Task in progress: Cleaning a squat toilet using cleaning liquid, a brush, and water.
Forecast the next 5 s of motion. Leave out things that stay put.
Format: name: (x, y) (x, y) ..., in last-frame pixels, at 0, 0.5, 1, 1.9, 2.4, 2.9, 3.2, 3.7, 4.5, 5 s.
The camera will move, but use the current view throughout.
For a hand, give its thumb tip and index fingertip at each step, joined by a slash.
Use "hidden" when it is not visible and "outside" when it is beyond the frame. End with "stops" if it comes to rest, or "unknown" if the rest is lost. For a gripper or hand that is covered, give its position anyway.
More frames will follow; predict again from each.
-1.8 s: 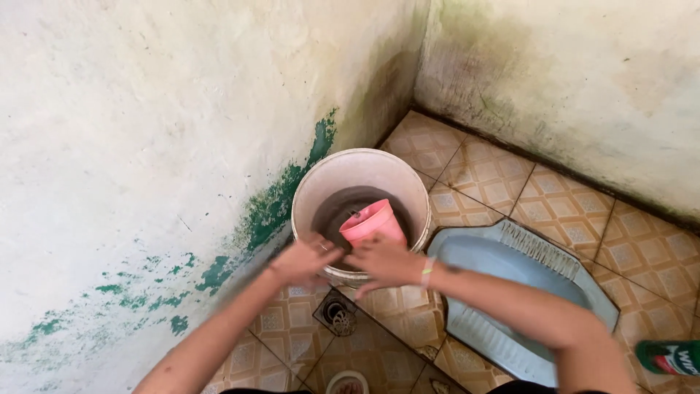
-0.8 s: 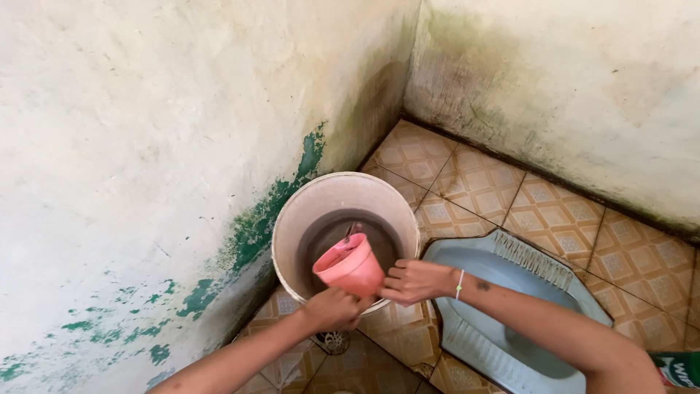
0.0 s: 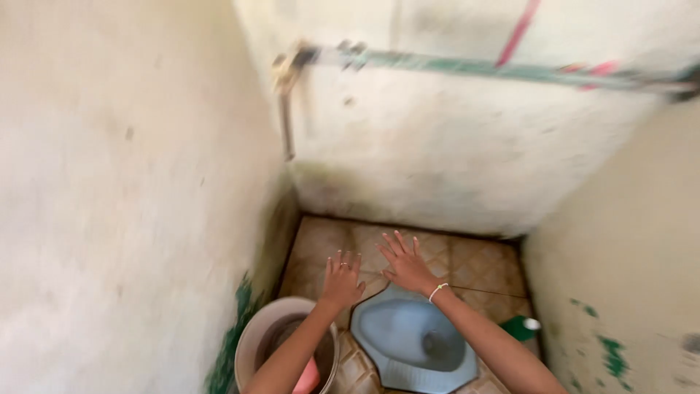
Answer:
left hand: (364, 284)/(357, 254) (497, 255)/(495, 206) outside unknown
right hand: (382, 274)/(376, 244) (550, 253)/(568, 209) outside unknown

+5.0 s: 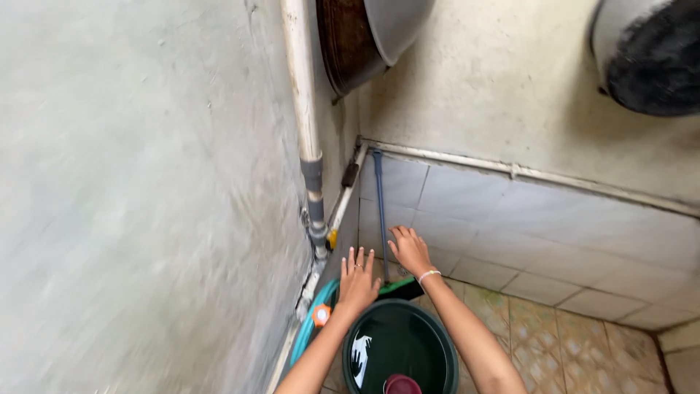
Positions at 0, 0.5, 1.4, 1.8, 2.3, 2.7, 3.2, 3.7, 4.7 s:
dark hand scrub brush: (350, 174) (353, 175) (392, 214) (413, 313) outside outside outside outside (64, 248)
left hand: (378, 281)/(370, 250) (369, 261)/(364, 234) (379, 232)/(368, 217) (409, 289)/(389, 255) outside/(309, 392) outside outside outside outside
right hand: (388, 241)/(389, 226) (352, 182)/(360, 183) (402, 224)/(395, 218) (424, 313)/(410, 304) outside outside outside outside (76, 254)/(87, 236)

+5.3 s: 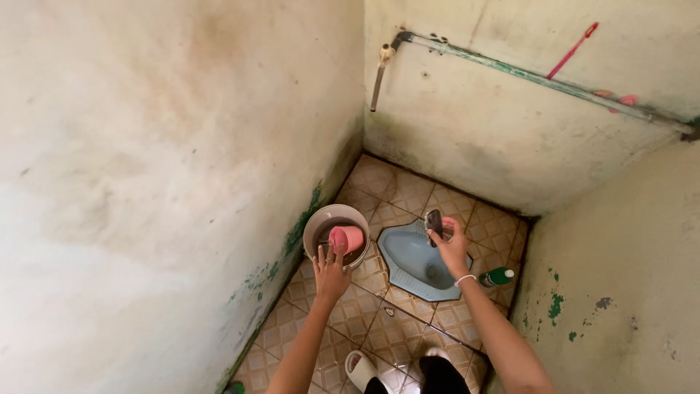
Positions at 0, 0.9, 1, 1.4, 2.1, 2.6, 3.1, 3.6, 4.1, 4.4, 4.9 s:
dark hand scrub brush: (434, 225) (397, 214) (395, 218) (378, 240) (376, 242) stops
green cleaning liquid bottle: (495, 278) (495, 278) (495, 278) (495, 278) (495, 278) (495, 278) (506, 278) (481, 251) (455, 220) (445, 215) (441, 215)
white bottle cap: (509, 274) (509, 274) (509, 274) hidden hidden hidden (508, 270) (484, 236) (453, 211) (442, 204) (429, 206)
left hand: (349, 266)/(340, 242) (368, 241)/(363, 227) (369, 240)/(365, 227) (372, 231)/(369, 219) (377, 224)/(374, 212) (455, 239)/(459, 229) (507, 273)/(512, 268) (487, 242)/(485, 235) (453, 215)/(459, 208) (441, 209)/(442, 202) (430, 200)/(424, 205)
right hand: (429, 230)/(442, 219) (396, 217)/(396, 204) (396, 221)/(393, 209) (383, 241)/(376, 237) (376, 239)/(375, 233) (483, 218)/(485, 210) (506, 288)/(508, 282) (472, 251)/(488, 241) (449, 226)/(462, 213) (440, 222)/(450, 207) (436, 221)/(444, 206)

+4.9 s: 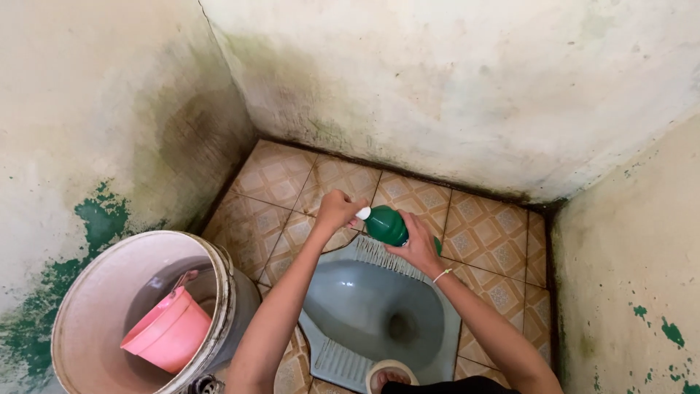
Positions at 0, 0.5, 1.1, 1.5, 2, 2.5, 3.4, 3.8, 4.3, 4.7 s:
green cleaning liquid bottle: (396, 230) (385, 229) (409, 205) (378, 193) (343, 182) (446, 184) (524, 235) (371, 214) (370, 194) (383, 219)
white bottle cap: (363, 213) (354, 208) (252, 242) (229, 259) (221, 263) (227, 265) (231, 272) (229, 275) (229, 266) (232, 251)
left hand: (366, 201)/(356, 213) (364, 210)/(361, 205) (273, 243)/(264, 236) (258, 258)/(247, 251) (256, 260)/(248, 251) (257, 260)/(248, 251) (256, 261)/(244, 256) (258, 262)/(248, 255) (255, 260)/(245, 253) (256, 247)/(246, 238)
right hand: (385, 245)/(398, 209) (380, 245)/(393, 209) (393, 217)/(399, 185) (367, 207)/(364, 176) (334, 199)/(324, 169) (431, 191)/(432, 163) (502, 232)/(499, 208) (363, 231)/(348, 204) (353, 207)/(360, 175) (369, 233)/(375, 202)

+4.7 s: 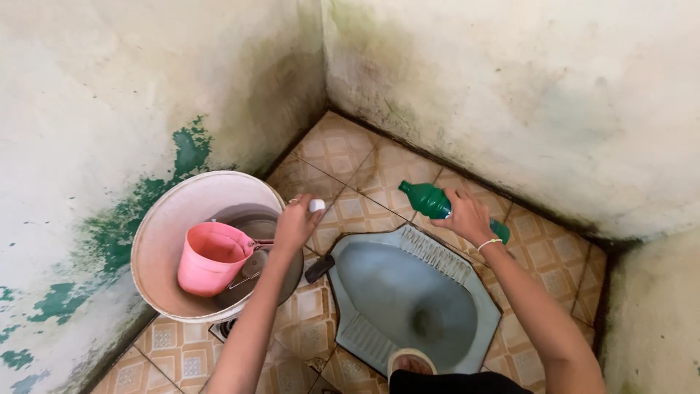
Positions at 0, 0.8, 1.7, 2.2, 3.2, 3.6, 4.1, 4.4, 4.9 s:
green cleaning liquid bottle: (453, 212) (530, 287) (450, 313) (488, 266) (496, 300) (548, 317) (458, 294) (435, 277) (402, 254)
white bottle cap: (317, 205) (318, 206) (319, 201) (317, 203) (317, 209) (321, 207) (319, 207) (326, 214) (356, 217)
left hand: (322, 210)/(314, 198) (322, 212)/(316, 200) (322, 208)/(316, 196) (320, 209)/(316, 197) (321, 213)/(316, 199) (321, 213)/(317, 202) (321, 213)/(317, 199) (326, 221)/(325, 206) (360, 224)/(361, 207)
right hand: (431, 223)/(444, 193) (502, 294)/(505, 263) (428, 317)/(419, 306) (468, 263)/(458, 245) (474, 317)/(468, 277) (515, 311)/(509, 301) (435, 312)/(438, 272) (416, 290)/(433, 258) (384, 269)/(395, 230)

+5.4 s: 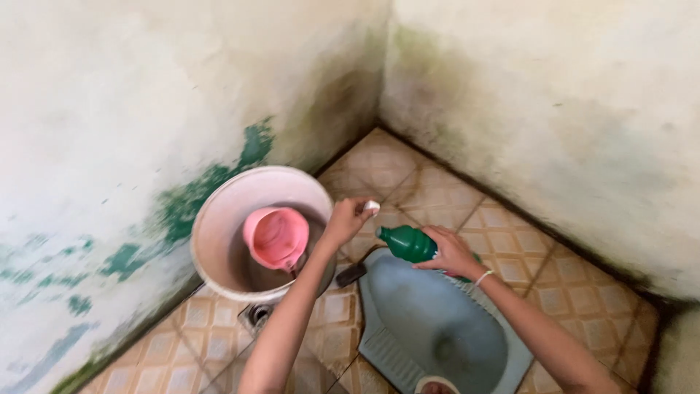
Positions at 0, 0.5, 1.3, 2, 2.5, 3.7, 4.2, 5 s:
green cleaning liquid bottle: (427, 251) (341, 312) (138, 374) (136, 342) (147, 341) (105, 376) outside outside
white bottle cap: (372, 207) (174, 253) outside (39, 393) (73, 361) (24, 370) outside outside
left hand: (376, 211)/(373, 201) (183, 255)/(175, 241) outside (41, 391)/(29, 383) (63, 355)/(74, 351) (31, 377)/(29, 348) outside outside
right hand: (414, 267)/(417, 227) (336, 337)/(318, 301) outside/(109, 391) (132, 375)/(118, 329) (134, 375)/(129, 323) outside/(76, 357) outside outside

